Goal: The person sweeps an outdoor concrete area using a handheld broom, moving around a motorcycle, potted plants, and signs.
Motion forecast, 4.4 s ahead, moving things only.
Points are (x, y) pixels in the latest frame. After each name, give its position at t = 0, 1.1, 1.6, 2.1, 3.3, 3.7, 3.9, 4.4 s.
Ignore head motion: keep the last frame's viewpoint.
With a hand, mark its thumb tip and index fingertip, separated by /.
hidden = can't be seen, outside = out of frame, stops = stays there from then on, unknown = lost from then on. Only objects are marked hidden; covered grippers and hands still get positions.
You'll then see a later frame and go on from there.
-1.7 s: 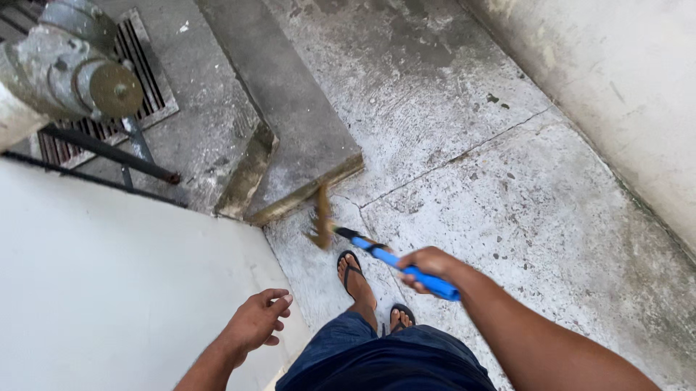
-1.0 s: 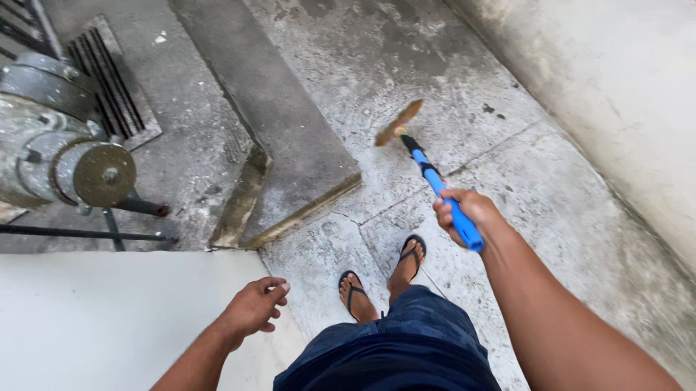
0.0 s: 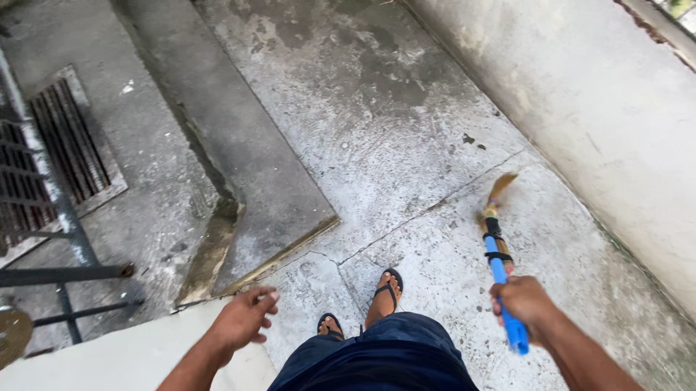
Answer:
straw broom with blue handle: (494, 245) (361, 147) (452, 116) (398, 145) (379, 37) (360, 54) (408, 2) (327, 30)
left hand: (274, 294)/(275, 290) (295, 246)/(294, 251) (274, 201)/(275, 210) (267, 151)/(270, 161) (271, 172)/(273, 184) (261, 98)/(263, 113) (267, 93)/(269, 108) (271, 57)/(274, 75)
right hand: (491, 292)/(491, 299) (392, 185)/(384, 183) (451, 151)/(453, 155) (442, 160)/(443, 168) (393, 72)/(392, 76) (398, 59)/(400, 66) (428, 30)/(432, 35) (367, 24)/(375, 30)

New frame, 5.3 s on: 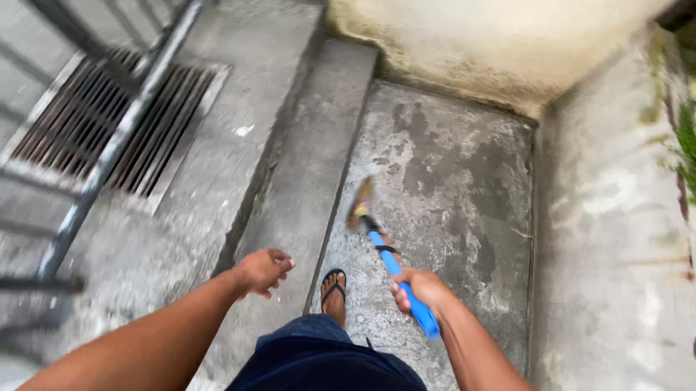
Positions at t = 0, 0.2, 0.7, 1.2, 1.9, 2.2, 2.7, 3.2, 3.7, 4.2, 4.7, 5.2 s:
straw broom with blue handle: (377, 239) (394, 239) (419, 198) (487, 212) (436, 114) (426, 55) (498, 131) (522, 85) (556, 216) (568, 242) (575, 181) (536, 261)
left hand: (291, 265)/(289, 266) (286, 236)/(283, 240) (284, 226)/(278, 231) (325, 174)/(319, 181) (333, 111)/(327, 122) (340, 74)/(334, 86) (352, 62)/(344, 73) (401, 31)/(392, 41) (414, 84)/(403, 92) (530, 87)/(515, 96) (476, 85)/(466, 90) (488, 106)/(479, 107)
right hand: (399, 277)/(398, 280) (426, 272)/(427, 280) (423, 244)/(420, 245) (483, 239)/(480, 237) (435, 134)/(430, 139) (426, 80)/(423, 84) (494, 148)/(495, 142) (525, 105)/(520, 105) (533, 228)/(520, 231) (550, 256)/(540, 255) (562, 209)/(551, 206) (489, 251)/(487, 254)

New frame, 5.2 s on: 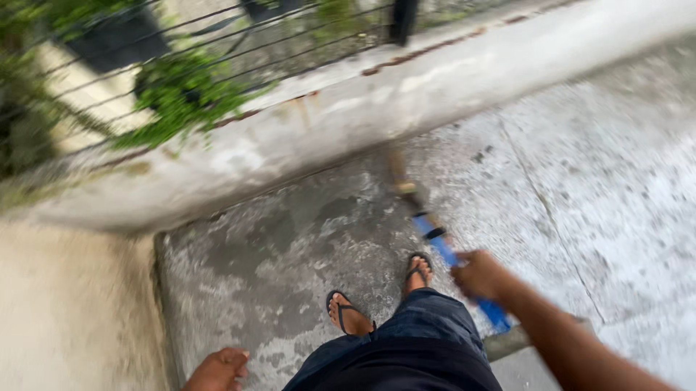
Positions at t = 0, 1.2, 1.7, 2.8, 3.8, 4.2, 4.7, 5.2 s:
straw broom with blue handle: (424, 224) (539, 191) (585, 164) (532, 123) outside outside outside outside
left hand: (250, 345)/(250, 350) (428, 224)/(416, 227) (400, 236)/(393, 253) (426, 141)/(414, 155) (593, 64)/(570, 80) (565, 87)/(545, 101) (579, 46)/(560, 61) (607, 32)/(587, 49)
right hand: (453, 275)/(447, 270) (587, 219)/(566, 221) (633, 215)/(618, 218) (577, 146)/(555, 151) outside outside outside outside

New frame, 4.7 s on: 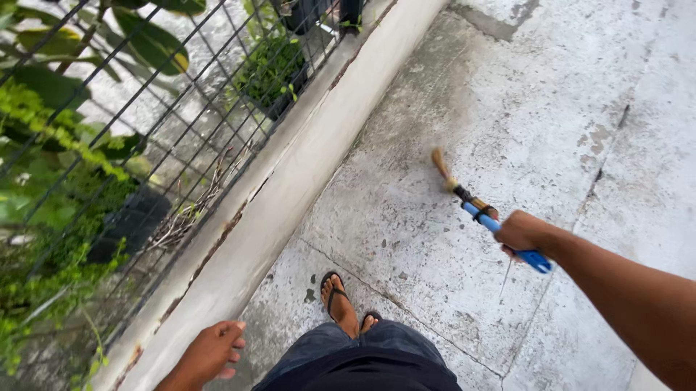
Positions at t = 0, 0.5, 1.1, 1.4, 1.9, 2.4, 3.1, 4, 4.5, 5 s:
straw broom with blue handle: (473, 209) (360, 260) (459, 89) (435, 144) (526, 70) (532, 124) (549, 233) (549, 90) (567, 47) (570, 222)
left hand: (241, 327)/(242, 332) (258, 296)/(259, 303) (311, 260)/(305, 271) (345, 211)/(340, 224) (348, 193)/(341, 207) (366, 147)/(358, 160) (455, 52)/(442, 65) (454, 19)/(442, 31) (484, 9)/(471, 22) (479, 16)/(464, 27)
right hand: (499, 243)/(509, 254) (420, 267)/(407, 275) (484, 105)/(488, 111) (489, 155)/(487, 160) (547, 94)/(549, 102) (579, 132)/(586, 138) (570, 233)/(571, 237) (517, 98)/(513, 97) (550, 74)/(544, 77) (566, 213)/(566, 214)

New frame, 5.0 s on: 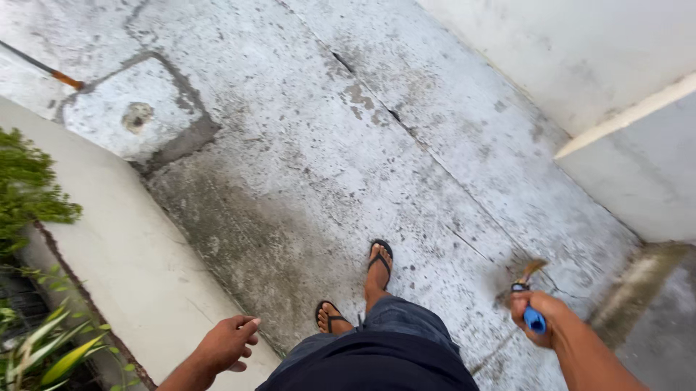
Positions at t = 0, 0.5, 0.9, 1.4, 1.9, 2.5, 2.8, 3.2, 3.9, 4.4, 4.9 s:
straw broom with blue handle: (524, 293) (391, 150) (505, 181) (376, 95) (328, 81) (343, 18) outside outside outside outside (315, 8)
left hand: (258, 321)/(256, 325) (292, 227)/(290, 233) (272, 234)/(269, 243) (269, 193)/(267, 200) (195, 171)/(200, 184) (163, 154)/(172, 169) (173, 120)/(182, 136) (181, 104)/(192, 122) (263, 105)/(273, 120) (359, 108)/(368, 118) (392, 67)/(397, 75)
right hand: (509, 285)/(512, 288) (421, 192)/(423, 195) (491, 179)/(492, 180) (410, 125)/(411, 127) (323, 92)/(325, 89) (341, 29)/(340, 28) outside outside outside outside outside

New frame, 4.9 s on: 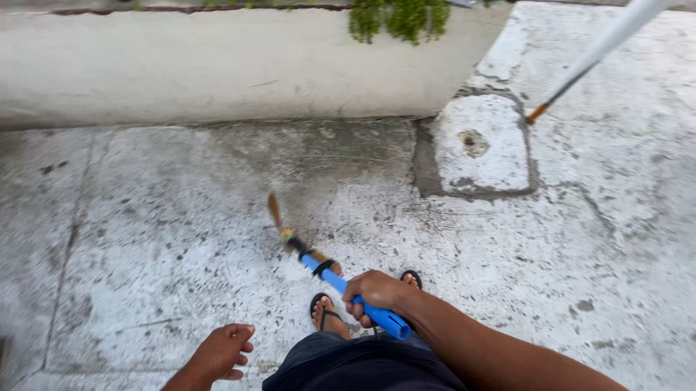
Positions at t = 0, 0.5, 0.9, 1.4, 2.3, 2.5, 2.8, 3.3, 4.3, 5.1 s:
straw broom with blue handle: (312, 262) (457, 209) (471, 226) (554, 167) (543, 306) (565, 294) (568, 172) (353, 183) (290, 113) (440, 146)
left hand: (250, 329)/(250, 335) (279, 344)/(277, 351) (328, 325)/(323, 333) (345, 334)/(337, 340) (342, 274)/(337, 283) (347, 236)/(341, 246) (330, 254)/(324, 264) (320, 236)/(317, 248) (267, 207)/(265, 221) (324, 161)/(320, 174)
right hand: (343, 295)/(347, 302) (494, 215)/(496, 222) (527, 256)/(517, 255) (569, 205)/(574, 211) (669, 318)/(660, 315) (652, 314)/(651, 315) (601, 213)/(604, 218) (402, 204)/(400, 213) (311, 125)/(315, 131) (494, 161)/(483, 167)

